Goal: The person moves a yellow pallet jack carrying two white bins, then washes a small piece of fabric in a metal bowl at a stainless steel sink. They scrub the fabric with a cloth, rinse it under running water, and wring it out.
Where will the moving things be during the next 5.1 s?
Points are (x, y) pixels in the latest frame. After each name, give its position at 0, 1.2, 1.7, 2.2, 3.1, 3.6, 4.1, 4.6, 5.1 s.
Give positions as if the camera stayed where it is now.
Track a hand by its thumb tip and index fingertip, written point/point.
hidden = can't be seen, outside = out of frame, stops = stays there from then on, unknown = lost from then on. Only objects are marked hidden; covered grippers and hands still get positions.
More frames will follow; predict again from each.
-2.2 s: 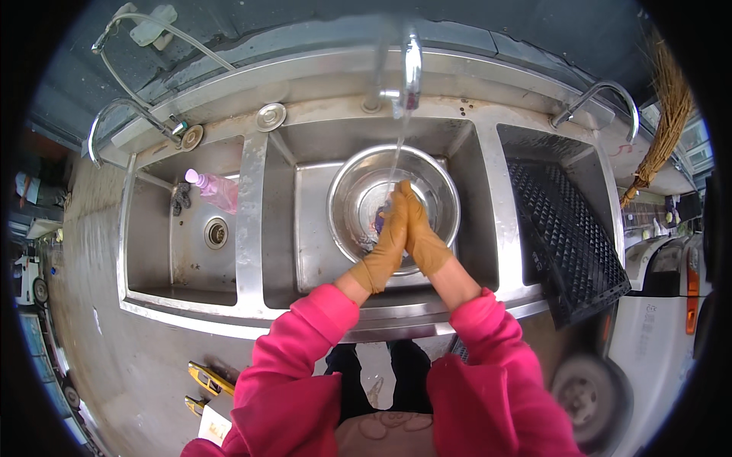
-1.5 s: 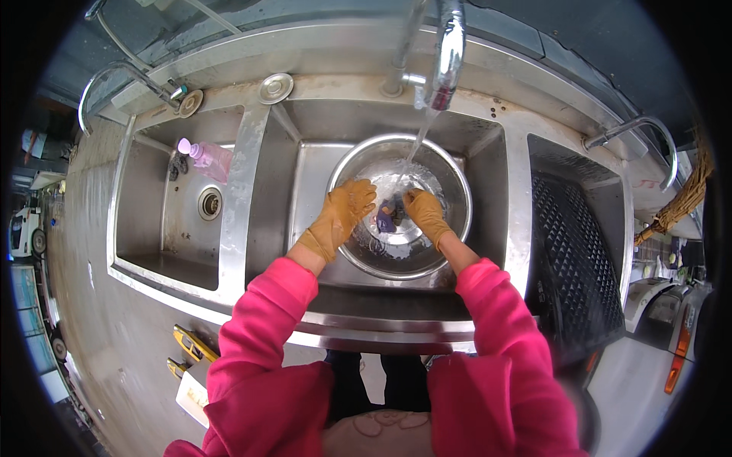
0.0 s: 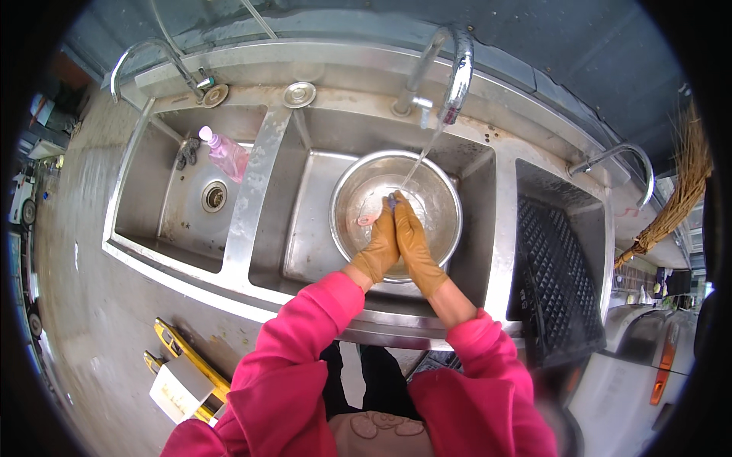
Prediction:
purple cloth: (392, 203) (408, 211) (396, 225) (387, 225) (384, 216) (395, 221) (397, 217) (386, 223) (390, 215)
left hand: (387, 203)/(401, 200) (412, 213)/(421, 218) (392, 206)/(404, 208) (372, 199)/(383, 211) (366, 192)/(381, 205) (379, 193)/(392, 204) (388, 194)/(395, 201) (382, 195)/(393, 200) (393, 193)/(393, 194)
right hand: (400, 207)/(397, 195) (416, 200)/(411, 201) (400, 202)/(402, 209) (433, 147)/(431, 144) (413, 172)/(403, 178) (395, 186)/(394, 194) (401, 186)/(406, 191) (386, 192)/(390, 198) (397, 196)/(383, 206)

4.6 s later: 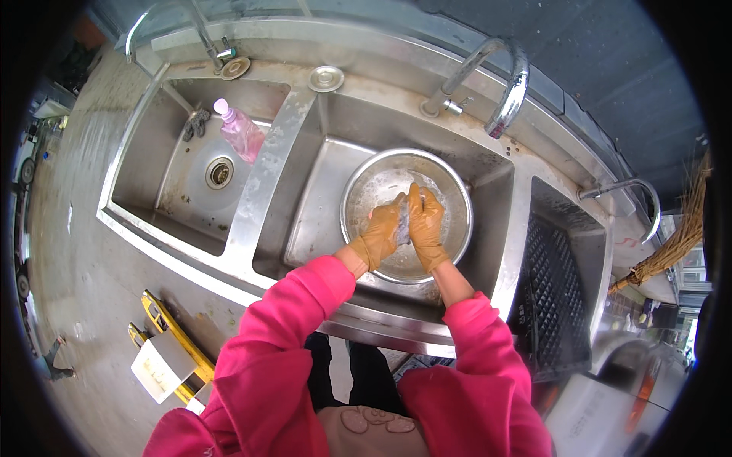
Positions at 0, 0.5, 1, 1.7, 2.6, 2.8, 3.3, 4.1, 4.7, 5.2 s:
purple cloth: (403, 224) (406, 216) (397, 218) (404, 205) (396, 201) (398, 196) (400, 206) (409, 227) (399, 220) (396, 216)
left hand: (400, 194)/(410, 201) (413, 194)/(411, 194) (395, 188)/(405, 195) (388, 187)/(390, 187) (383, 180)/(386, 175) (370, 178)/(368, 174) (402, 193)/(407, 196) (410, 210)/(411, 208) (401, 195)/(408, 203) (391, 181)/(406, 199)
right hand: (406, 192)/(409, 199) (413, 196)/(396, 204) (390, 202)/(396, 200) (427, 195)/(424, 186) (405, 202)/(396, 194) (410, 204)/(411, 188) (397, 233)/(398, 213) (413, 182)/(412, 194) (406, 192)/(400, 201) (403, 192)/(401, 190)

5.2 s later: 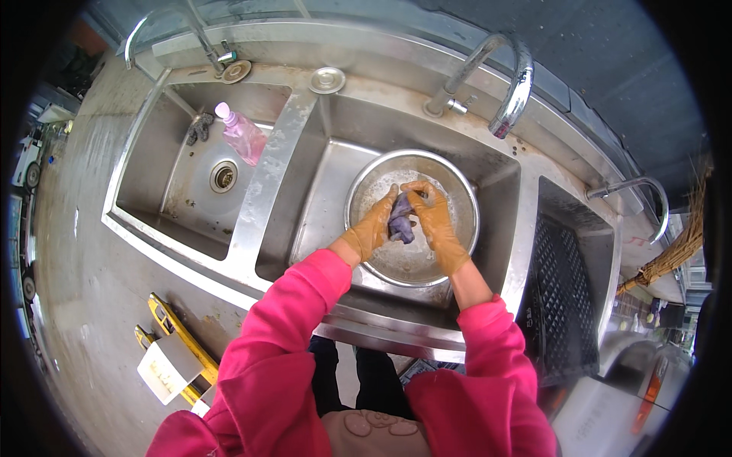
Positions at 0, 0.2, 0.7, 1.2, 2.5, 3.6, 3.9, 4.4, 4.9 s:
purple cloth: (400, 218) (403, 209) (403, 225) (403, 211) (398, 207) (412, 209) (398, 197) (364, 201) (395, 186)
pink Y-shaped peeler: (382, 226) (382, 226) (382, 226) (382, 226) (382, 226) (382, 226) (382, 226) (396, 220) (411, 213)
left hand: (396, 183)/(411, 201) (399, 187)/(409, 204) (404, 196)/(410, 208) (403, 184)/(402, 188) (388, 180)/(403, 193) (420, 223)/(407, 226) (388, 211)/(380, 209) (369, 192)/(371, 193) (400, 195)/(395, 183)
right hand: (407, 194)/(406, 192) (392, 201)/(399, 202) (409, 185)/(406, 197) (410, 195)/(404, 205) (411, 182)/(399, 191) (423, 168)/(418, 187) (419, 176)/(403, 179) (388, 230)/(399, 228) (415, 224)/(414, 225)

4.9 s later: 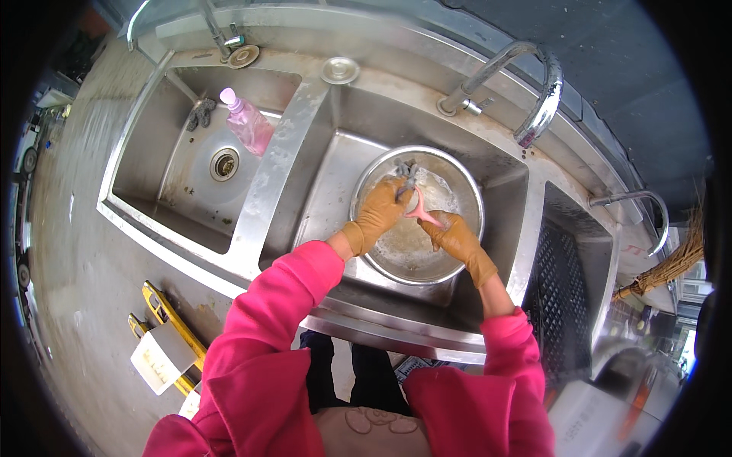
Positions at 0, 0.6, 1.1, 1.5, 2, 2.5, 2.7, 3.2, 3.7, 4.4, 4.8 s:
purple cloth: (404, 183) (407, 198) (405, 201) (412, 228) (404, 203) (417, 206) (420, 207) (412, 201) (408, 215) (385, 208) (410, 213)
pink Y-shaped peeler: (422, 213) (430, 214) (435, 209) (423, 232) (430, 207) (420, 187) (421, 181) (431, 199) (418, 225) (426, 201) (408, 186)
left hand: (409, 192)/(404, 179) (408, 201)/(402, 194) (407, 197)/(399, 189) (420, 225)/(415, 217) (409, 189)/(411, 196) (415, 185)/(421, 192) (423, 190)/(428, 196) (418, 191)/(417, 197) (413, 215)/(404, 214) (389, 192)/(389, 199) (413, 196)/(415, 200)
right hand: (424, 223)/(422, 223) (430, 228)/(429, 218) (439, 227)/(436, 220) (427, 237)/(427, 229) (446, 215)/(438, 225) (429, 209)/(431, 184) (431, 215)/(429, 183) (440, 219)/(435, 200) (429, 229)/(428, 224) (438, 216)/(430, 208) (416, 222)/(416, 199)

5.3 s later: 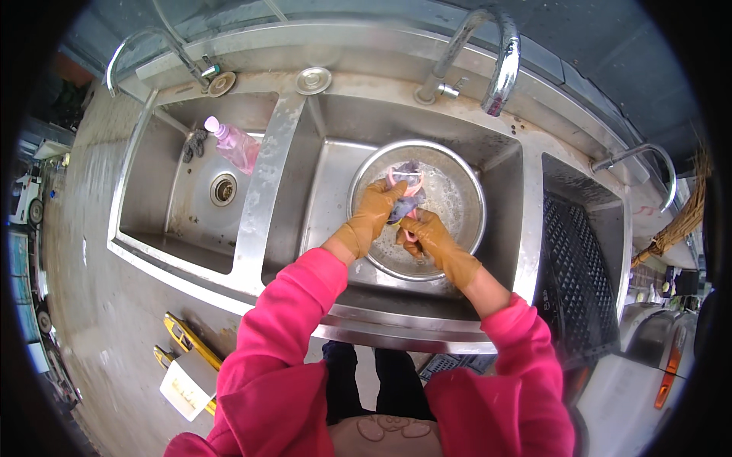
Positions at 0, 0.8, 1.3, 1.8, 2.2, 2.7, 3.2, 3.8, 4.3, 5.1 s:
purple cloth: (403, 197) (400, 190) (407, 216) (414, 219) (385, 213) (394, 200) (409, 221) (409, 209) (406, 217) (409, 204)
pink Y-shaped peeler: (411, 194) (431, 178) (411, 191) (418, 194) (414, 204) (413, 208) (420, 215) (422, 214) stops
left hand: (403, 183)/(405, 184) (398, 192)/(399, 186) (415, 210)/(415, 211) (412, 229)/(410, 227) (387, 212)/(385, 210) (400, 196)/(402, 192) (407, 207)/(404, 200) (410, 202)/(414, 198) (405, 208)/(406, 210) (412, 198)/(407, 189)
right hand: (401, 220)/(397, 222) (441, 208)/(441, 173) (410, 214)/(409, 188) (417, 206)/(418, 205) (420, 219)/(418, 200) (419, 215)/(411, 218) (425, 223)/(426, 220) (429, 221)/(430, 219) (430, 214)/(431, 212) (430, 217)/(430, 219)

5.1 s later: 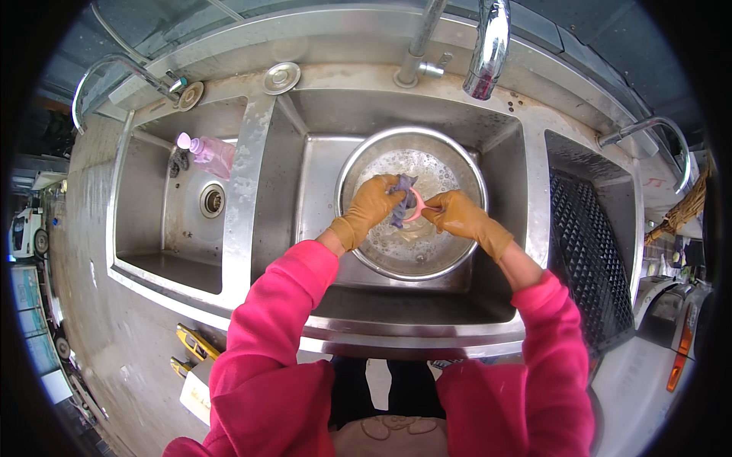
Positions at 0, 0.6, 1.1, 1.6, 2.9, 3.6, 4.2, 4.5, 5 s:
purple cloth: (401, 199) (398, 220) (405, 220) (398, 216) (400, 200) (397, 212) (415, 215) (419, 205) (399, 187)
pink Y-shaped peeler: (419, 206) (415, 204) (426, 190) (417, 199) (417, 205) (422, 216) (414, 230) (410, 230) (426, 212)
left hand: (404, 192)/(398, 183) (407, 201)/(394, 202) (404, 207)/(406, 204) (402, 203)/(400, 196) (405, 192)/(400, 181) (400, 204)/(401, 192) (406, 219)/(412, 213) (408, 220)/(404, 211) (391, 187)/(394, 180)
right hand: (424, 212)/(425, 214) (422, 215)/(424, 210) (430, 199)/(430, 195) (423, 208)/(424, 201) (425, 212)/(426, 215) (430, 214)/(435, 225) (423, 223)/(428, 232) (418, 224)/(420, 231) (433, 213)/(437, 224)

